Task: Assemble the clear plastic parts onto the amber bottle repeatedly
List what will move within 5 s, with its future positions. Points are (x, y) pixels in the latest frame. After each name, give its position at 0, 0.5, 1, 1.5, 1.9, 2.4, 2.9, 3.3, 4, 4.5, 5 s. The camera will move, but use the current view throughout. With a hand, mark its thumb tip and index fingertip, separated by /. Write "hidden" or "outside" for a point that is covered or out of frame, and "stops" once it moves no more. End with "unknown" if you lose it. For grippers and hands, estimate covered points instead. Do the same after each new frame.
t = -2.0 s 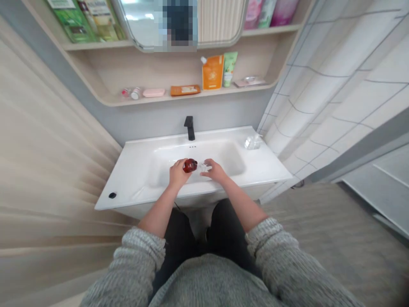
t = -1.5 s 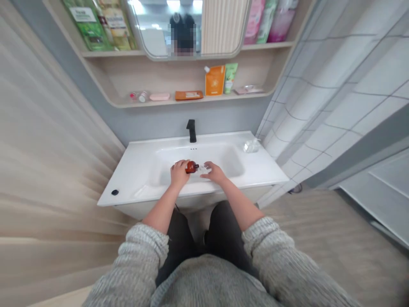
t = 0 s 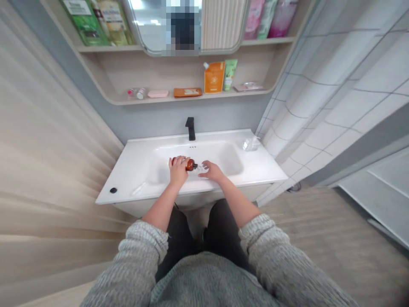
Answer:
amber bottle: (183, 164) (184, 162) (186, 157) (186, 156) (187, 156) (186, 155) (187, 155) stops
left hand: (185, 169)/(191, 159) (185, 168)/(192, 158) (187, 163)/(194, 153) (187, 162)/(195, 153) (187, 162)/(195, 153) (188, 161)/(195, 153) (187, 161)/(195, 153) (187, 160)/(195, 153) stops

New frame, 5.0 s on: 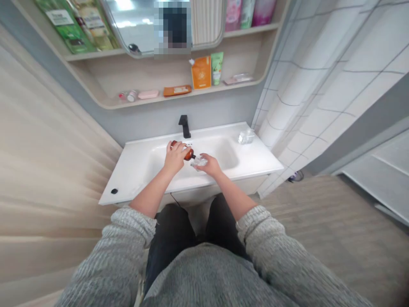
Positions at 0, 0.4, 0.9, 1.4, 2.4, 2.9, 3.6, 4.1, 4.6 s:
amber bottle: (182, 150) (182, 150) (183, 149) (185, 147) (189, 144) (180, 151) (124, 163) stops
white pump top with tube: (137, 187) (137, 187) (137, 187) (137, 187) (137, 187) (137, 187) (137, 187) (135, 187) (156, 176)
left hand: (182, 157)/(192, 148) (182, 156)/(192, 149) (183, 156)/(193, 149) (185, 154)/(195, 148) (191, 151)/(200, 148) (181, 156)/(182, 145) (132, 165)/(118, 162) (137, 190)/(133, 184) (159, 178)/(156, 175)

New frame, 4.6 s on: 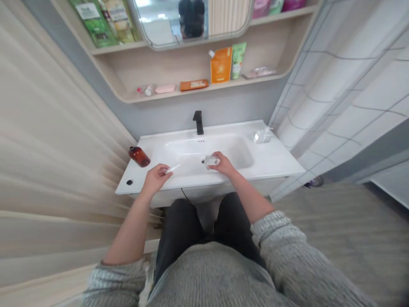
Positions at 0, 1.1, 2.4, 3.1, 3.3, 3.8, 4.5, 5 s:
clear plastic bottle: (212, 161) (214, 160) (214, 162) (213, 162) (215, 163) (214, 158) (271, 147) (267, 148)
white pump top with tube: (170, 171) (209, 156) hidden hidden hidden (211, 156) (276, 141) (273, 140)
left hand: (172, 172)/(169, 169) (207, 161)/(214, 155) (212, 160)/(210, 159) (210, 161)/(209, 160) (210, 162)/(212, 162) (191, 163)/(191, 159) (185, 173)/(188, 169) (186, 172)/(188, 168)
right hand: (208, 167)/(213, 157) (207, 168)/(211, 156) (207, 169)/(211, 157) (207, 170)/(210, 158) (208, 170)/(210, 159) (210, 165)/(215, 155) (265, 146)/(276, 146) (219, 166)/(219, 165)

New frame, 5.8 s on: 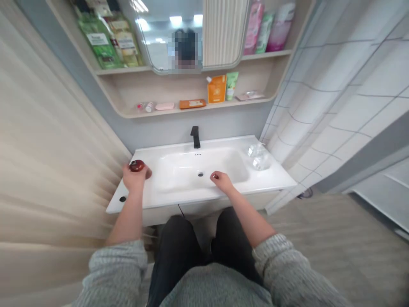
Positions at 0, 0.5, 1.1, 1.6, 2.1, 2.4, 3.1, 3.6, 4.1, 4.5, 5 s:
amber bottle: (139, 169) (198, 175) (202, 174) (200, 175) (201, 176) (201, 175) (201, 176) (200, 176) (200, 178) (212, 169) (277, 169)
small black cap: (123, 199) (123, 199) (122, 198) (159, 183) (196, 169) (195, 171) (196, 175) (197, 172) (198, 176) (216, 161) (284, 160)
left hand: (148, 167)/(131, 163) (204, 179)/(196, 166) (129, 198)/(122, 195) (176, 176)/(177, 173) (197, 170)/(196, 168) (198, 171)/(196, 171) (195, 175)/(200, 171) (197, 174)/(196, 171) (193, 176)/(195, 175) (182, 185)/(181, 183) (182, 185)/(182, 187)
right hand: (211, 177)/(210, 178) (197, 183)/(197, 168) (198, 181)/(200, 169) (197, 184)/(199, 170) (198, 184)/(198, 170) (197, 184)/(198, 170) (197, 185)/(198, 169) (197, 184)/(197, 170) (197, 187)/(197, 172) (206, 173)/(215, 163) (267, 170)/(283, 165)

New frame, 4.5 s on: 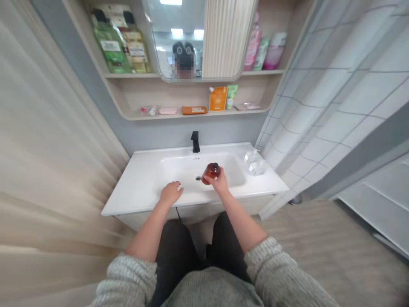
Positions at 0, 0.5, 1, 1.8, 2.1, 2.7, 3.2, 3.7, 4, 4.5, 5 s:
amber bottle: (212, 173) (273, 175) (272, 176) (200, 181) (202, 182) (201, 181) (201, 182) (202, 180) (202, 179) (209, 173) (279, 175)
small black cap: (216, 165) (279, 167) (279, 167) (195, 180) (196, 180) (195, 180) (192, 181) (154, 182) (139, 181) stops
left hand: (182, 188)/(180, 187) (181, 189)/(181, 191) (181, 189)/(181, 191) (185, 184)/(186, 180) (195, 181)/(196, 178) (193, 179)/(191, 181) (194, 180)/(192, 181) (160, 179)/(156, 179) (143, 181)/(139, 182) (160, 182)/(159, 183) (172, 186)/(171, 188)
right hand: (207, 177)/(215, 168) (263, 176)/(277, 171) (261, 181)/(282, 173) (200, 190)/(198, 176) stops

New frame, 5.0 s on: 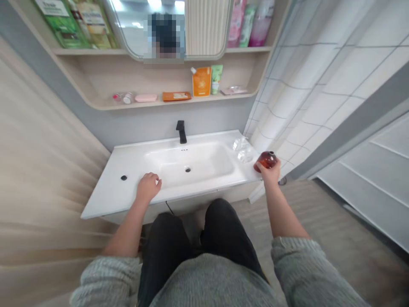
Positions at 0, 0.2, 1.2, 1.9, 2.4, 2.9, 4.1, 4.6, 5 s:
clear plastic bottle: (245, 154) (245, 154) hidden (182, 173) (180, 177) stops
white pump top with tube: (250, 148) (250, 148) hidden (185, 167) (180, 174) stops
left hand: (159, 180)/(159, 183) (158, 181)/(159, 184) (158, 180)/(160, 183) (184, 182)/(177, 164) (184, 184)/(176, 173) (182, 175)/(183, 172) (182, 178)/(176, 166) stops

